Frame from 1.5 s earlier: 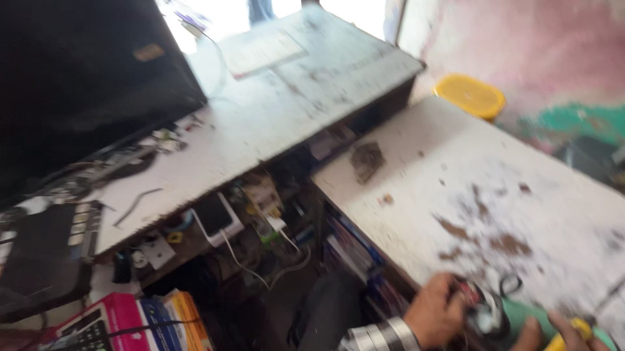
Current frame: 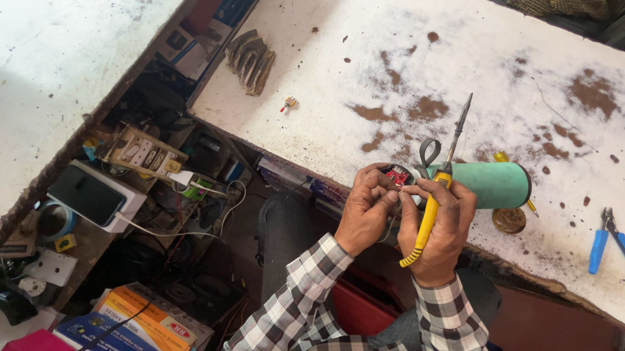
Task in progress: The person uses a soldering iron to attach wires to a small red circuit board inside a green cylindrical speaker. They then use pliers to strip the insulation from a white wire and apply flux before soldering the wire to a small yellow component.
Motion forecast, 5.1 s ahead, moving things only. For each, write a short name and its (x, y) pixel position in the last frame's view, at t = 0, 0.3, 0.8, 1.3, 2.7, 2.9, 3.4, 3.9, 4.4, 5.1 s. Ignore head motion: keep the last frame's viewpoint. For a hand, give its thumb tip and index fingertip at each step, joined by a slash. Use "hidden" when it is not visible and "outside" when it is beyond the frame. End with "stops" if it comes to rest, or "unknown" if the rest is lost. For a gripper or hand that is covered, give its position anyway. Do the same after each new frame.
yellow soldering iron: (442, 178) (450, 180) (438, 190) (451, 181) (428, 260) (414, 253) (426, 270) (530, 293) (531, 295) (494, 276)
green cylindrical speaker: (474, 185) (474, 185) (474, 185) (477, 185) (482, 194) (480, 198) (483, 199) (483, 195) (485, 186) (489, 180)
short white wire: (393, 216) (394, 219) (394, 208) (396, 218) (381, 239) (375, 244) (406, 195) hidden hidden (410, 184)
left hand: (394, 194)/(394, 190) (396, 198)/(397, 191) (391, 187)/(395, 189) (398, 197)/(397, 190) (382, 186)/(393, 176) (382, 187)/(392, 177) (401, 188)/(396, 186) (402, 187)/(397, 186) (402, 183)/(398, 186) (405, 184)/(399, 182)
right hand: (403, 194)/(425, 179) (409, 198)/(431, 183) (402, 200)/(421, 193) (415, 195)/(432, 184) (400, 251)/(412, 261) (386, 245)/(401, 258) (378, 275)/(409, 274) (505, 340)/(525, 304) (539, 332)/(545, 317) (507, 301)/(510, 288)

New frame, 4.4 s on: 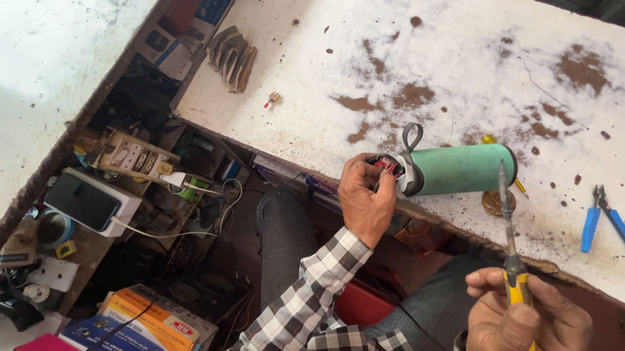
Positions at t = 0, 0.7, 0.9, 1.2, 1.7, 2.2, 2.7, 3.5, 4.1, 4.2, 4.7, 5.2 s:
yellow soldering iron: (516, 275) (478, 259) (464, 256) (452, 243) (450, 237) (450, 237) (450, 238) (466, 257) (446, 249) (439, 245) (433, 234) (429, 228)
right hand: (523, 311)/(529, 297) (491, 282)/(494, 270) (479, 269)/(476, 268) (475, 247)/(468, 260) (474, 239)/(464, 252) (473, 239)/(466, 254) (474, 240)/(466, 254) (485, 263)/(477, 271) (457, 257)/(458, 255) (448, 252)/(450, 250) (438, 242)/(443, 234) (431, 236)/(438, 226)

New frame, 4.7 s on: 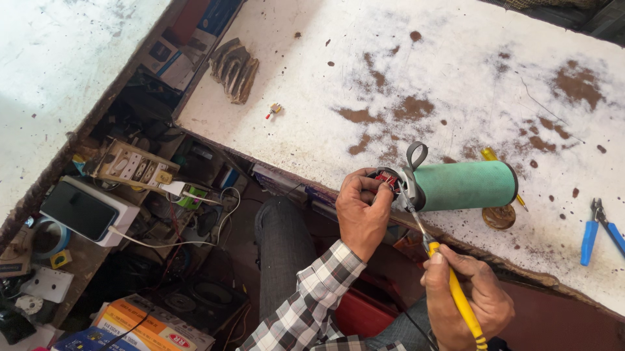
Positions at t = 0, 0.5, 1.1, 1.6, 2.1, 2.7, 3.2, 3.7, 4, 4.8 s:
yellow soldering iron: (433, 248) (429, 242) (426, 239) (430, 243) (431, 246) (427, 241) (425, 241) (427, 243) (425, 241) (449, 266)
right hand: (437, 256)/(442, 248) (431, 250)/(437, 240) (428, 246)/(436, 237) (435, 250)/(440, 242) (436, 252)/(440, 245) (429, 246)/(438, 237) (428, 247)/(438, 238) (430, 249)/(440, 240) (428, 248)/(438, 239) (457, 276)/(459, 273)

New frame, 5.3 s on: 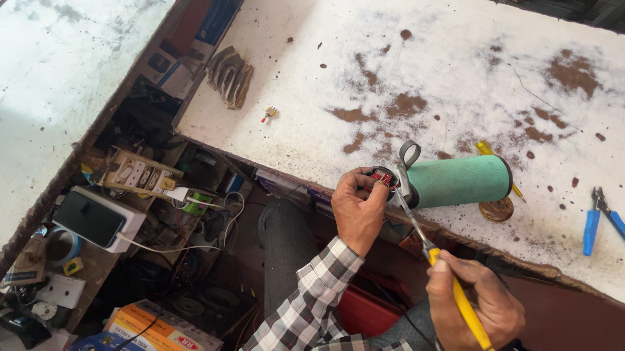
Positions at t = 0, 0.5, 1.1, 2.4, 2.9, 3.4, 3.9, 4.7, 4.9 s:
yellow soldering iron: (435, 255) (421, 236) (426, 243) (423, 238) (421, 238) (429, 246) (440, 258) (447, 261) (447, 261)
right hand: (442, 260)/(447, 254) (424, 240)/(432, 235) (434, 248)/(439, 242) (427, 244)/(435, 234) (424, 243)/(432, 236) (435, 251)/(442, 244) (449, 264)/(453, 260) (454, 269)/(458, 261) (454, 269)/(460, 262)

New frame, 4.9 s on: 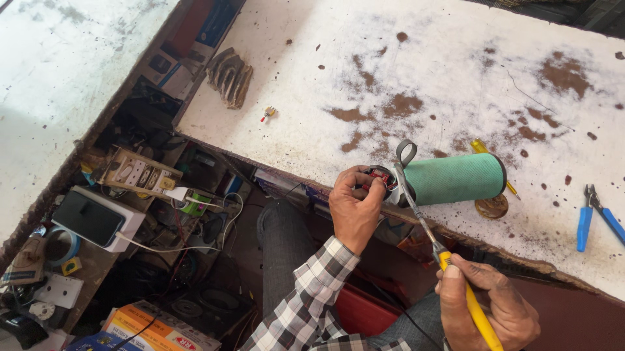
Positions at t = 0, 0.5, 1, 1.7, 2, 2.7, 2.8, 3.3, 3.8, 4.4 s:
yellow soldering iron: (444, 258) (440, 252) (426, 236) (421, 234) (418, 234) (421, 236) (420, 236) (419, 235) (431, 241) (476, 253)
right hand: (451, 266)/(457, 260) (450, 259)/(453, 252) (432, 241)/(439, 231) (425, 239)/(432, 230) (420, 243)/(428, 230) (425, 243)/(432, 230) (425, 243)/(433, 229) (424, 241)/(430, 229) (440, 250)/(446, 238) (486, 267)/(490, 262)

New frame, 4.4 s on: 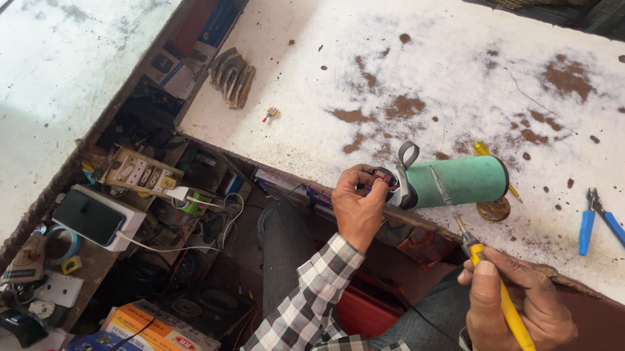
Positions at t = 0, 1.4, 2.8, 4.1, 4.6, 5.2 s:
yellow soldering iron: (477, 252) (480, 262) (208, 106) (209, 113) stops
green cylindrical speaker: (453, 181) (453, 164) (449, 155) stops
red circuit board in black end cap: (382, 178) (378, 161) stops
short white wire: hidden hidden (342, 194) (368, 231) (382, 235) (347, 228)
blue-handled cutting pliers: (596, 214) (596, 214) (596, 214) (604, 225) (446, 279) (401, 258)
left hand: (380, 181)/(376, 184) (377, 165)/(377, 162) (212, 119)/(204, 111) (361, 232)/(364, 224) (380, 233)/(383, 224) (348, 231)/(355, 223)
right hand: (486, 266)/(490, 260) (477, 271)/(489, 262) (337, 224)/(340, 215) (583, 230)/(624, 218) (432, 275)/(433, 257) (388, 259)/(387, 242)

